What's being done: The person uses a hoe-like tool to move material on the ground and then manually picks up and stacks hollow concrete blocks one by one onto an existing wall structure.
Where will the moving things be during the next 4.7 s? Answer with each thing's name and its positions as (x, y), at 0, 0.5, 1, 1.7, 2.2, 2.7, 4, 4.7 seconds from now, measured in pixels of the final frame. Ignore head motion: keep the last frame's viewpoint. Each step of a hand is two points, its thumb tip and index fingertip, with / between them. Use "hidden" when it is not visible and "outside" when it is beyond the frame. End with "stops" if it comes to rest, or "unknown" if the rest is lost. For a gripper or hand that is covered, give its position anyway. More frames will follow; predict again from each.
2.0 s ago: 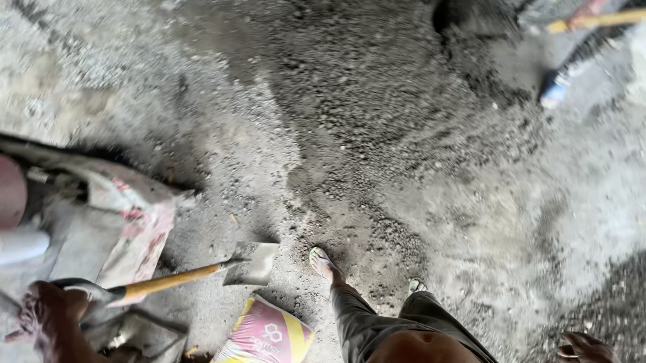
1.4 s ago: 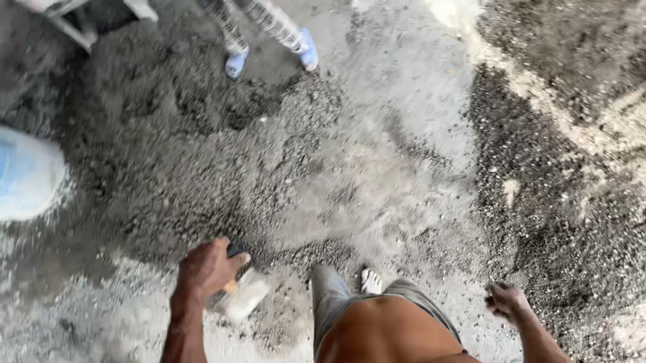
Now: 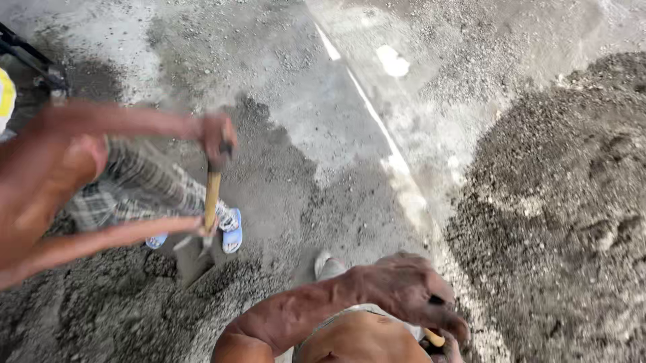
shovel with wooden shaft and black handle: (434, 337) (387, 235) (386, 161) (413, 69) (402, 66) (389, 57) (510, 79) (559, 205)
left hand: (456, 341)/(417, 315) (355, 171)/(337, 176) (317, 102)/(309, 114) (292, 31)/(293, 17) (274, 57)/(275, 53) (240, 93)/(255, 108) (305, 57)/(314, 74) (492, 192)/(478, 213)
right hand: (440, 308)/(431, 318) (409, 236)/(402, 244) (426, 173)/(416, 180) (476, 89)/(463, 91) (446, 78)/(435, 83) (407, 48)/(405, 51) (572, 61)/(559, 67) (611, 196)/(607, 195)

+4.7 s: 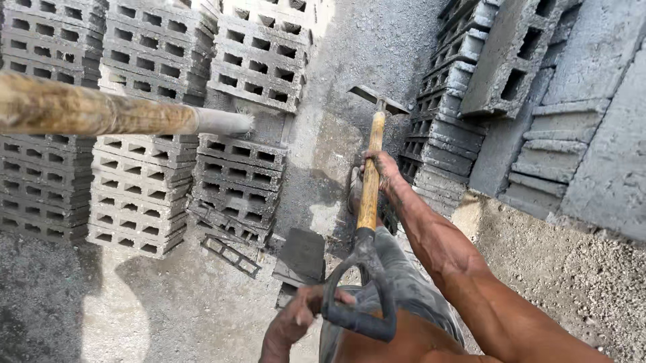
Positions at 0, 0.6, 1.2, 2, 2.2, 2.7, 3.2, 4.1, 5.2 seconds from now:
shovel with wooden shaft and black handle: (370, 187) (414, 148) (430, 150) (380, 240) (373, 244) (359, 267) (368, 227) (340, 235) (341, 222)
left hand: (308, 307)/(343, 290) (413, 144)/(412, 147) (430, 150)/(428, 151) (367, 264)/(357, 248) (362, 274)/(352, 253) (343, 306)/(336, 282) (359, 255)/(351, 243) (335, 260)/(327, 248) (332, 263)/(326, 254)
right hand: (366, 156)/(366, 158) (529, 172)/(477, 190) (450, 228)/(442, 234) (357, 335)/(351, 339) (345, 344)/(339, 348) outside (351, 321)/(346, 320) (318, 349)/(314, 348) (310, 323)/(306, 324)

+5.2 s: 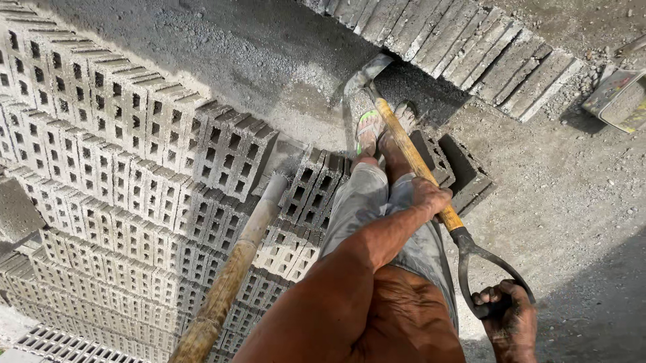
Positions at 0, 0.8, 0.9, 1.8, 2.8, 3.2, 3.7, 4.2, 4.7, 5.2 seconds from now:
shovel with wooden shaft and black handle: (416, 163) (568, 154) (576, 151) (439, 194) (388, 160) (425, 157) (389, 145) (350, 125) (423, 158) (429, 171)
left hand: (455, 190)/(441, 188) (555, 162)/(540, 168) (560, 162)/(543, 168) (426, 197)/(398, 195) (411, 185)/(377, 177) (445, 181)/(413, 175) (412, 166)/(374, 159) (362, 137)/(358, 132) (429, 176)/(406, 172) (453, 189)/(431, 192)
right hand: (504, 280)/(502, 284) outside outside (562, 319)/(559, 318) (489, 297)/(489, 309) (535, 316)/(537, 328) (512, 281)/(515, 291) (465, 194)/(461, 198) (547, 284)/(544, 287) (507, 334)/(507, 346)

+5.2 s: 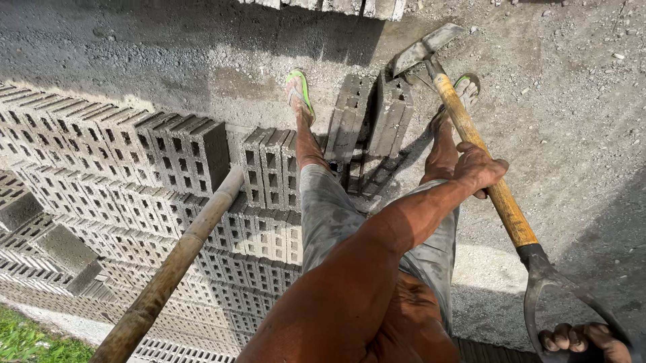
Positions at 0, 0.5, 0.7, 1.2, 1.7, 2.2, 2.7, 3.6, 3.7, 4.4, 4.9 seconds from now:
shovel with wooden shaft and black handle: (476, 149) (540, 157) (576, 167) (614, 292) stops
dark gray hollow concrete block: (392, 116) (392, 116) (392, 116) (392, 116) (496, 232) (496, 239) (524, 225) (556, 205) (557, 208) (541, 187) (541, 187)
dark gray hollow concrete block: (348, 118) (348, 118) (348, 118) (348, 118) (348, 118) (348, 118) (348, 118) (348, 118) (348, 118) (348, 118) (472, 198)
left hand: (509, 159)/(479, 163) (503, 175)/(494, 174) (443, 186)/(437, 189) (420, 221)/(418, 234) (450, 271)/(455, 282) (469, 268)/(465, 272) (502, 261)/(501, 263) (524, 226)/(515, 238) (524, 224)/(515, 236) (505, 221)/(493, 229) (443, 235)/(425, 241)
right hand: (585, 319)/(585, 333) (553, 289)/(542, 293) (543, 293)/(544, 299) outside (502, 242)/(524, 242) (502, 263)/(536, 253) (542, 249)/(581, 237) (577, 209)/(604, 198) (578, 209)/(602, 198) (547, 270)/(547, 267) (476, 224)/(503, 213)

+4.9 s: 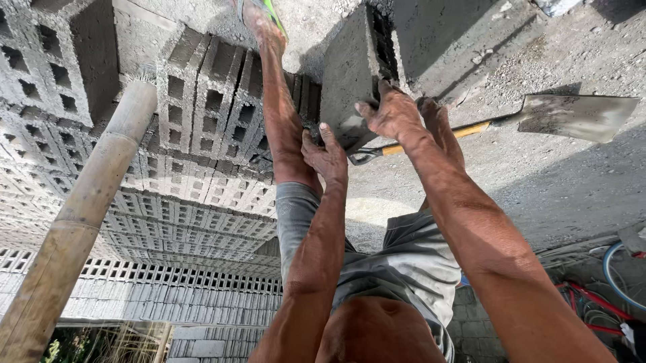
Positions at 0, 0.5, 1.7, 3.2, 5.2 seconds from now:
dark gray hollow concrete block: (358, 76) (391, 71) (441, 11) outside outside
gray hollow concrete block: (253, 147) (253, 147) (253, 147) (253, 147) (333, 111)
rusty metal ladder-like frame: hidden hidden hidden (316, 186) (285, 118)
left hand: (326, 125)/(306, 132) (363, 113)/(357, 121) (401, 28)/(400, 55) (405, 234)/(401, 230) (342, 115)/(334, 120)
right hand: (362, 107)/(390, 86) (402, 97)/(432, 78) (494, 13)/(497, 10) (552, 113)/(563, 100) (319, 88)/(307, 93)

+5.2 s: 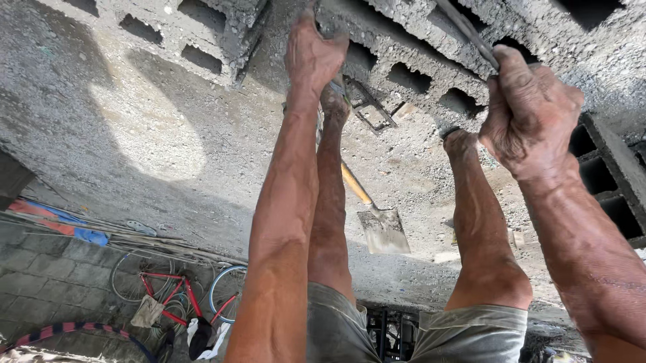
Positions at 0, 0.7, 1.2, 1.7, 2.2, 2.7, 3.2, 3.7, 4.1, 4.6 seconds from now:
gray hollow concrete block: (409, 76) (406, 84) (415, 138) (508, 184) (512, 159) (613, 203) (607, 186) stops
gray hollow concrete block: (449, 25) (449, 25) (449, 25) (449, 25) (449, 25) (449, 25) (449, 25) (449, 25) (350, 12) (504, 149)
rusty metal ladder-like frame: (469, 30) hidden hidden outside stops
left hand: (344, 32)/(321, 11) (337, 66)/(307, 35) (372, 160)/(327, 137) (446, 209)/(419, 180) (463, 186)/(450, 165) (644, 233)/(575, 176) (628, 218)/(571, 170) (361, 47)/(323, 27) outside (456, 212)/(432, 172)
right hand: (500, 68)/(496, 46) (565, 12)/outside (417, 194)/(435, 167) (577, 239)/(561, 220) (601, 238)/(608, 214) outside (619, 294)/(607, 286) (546, 259)/(538, 252) (419, 185)/(418, 175) (520, 167)/(514, 155)

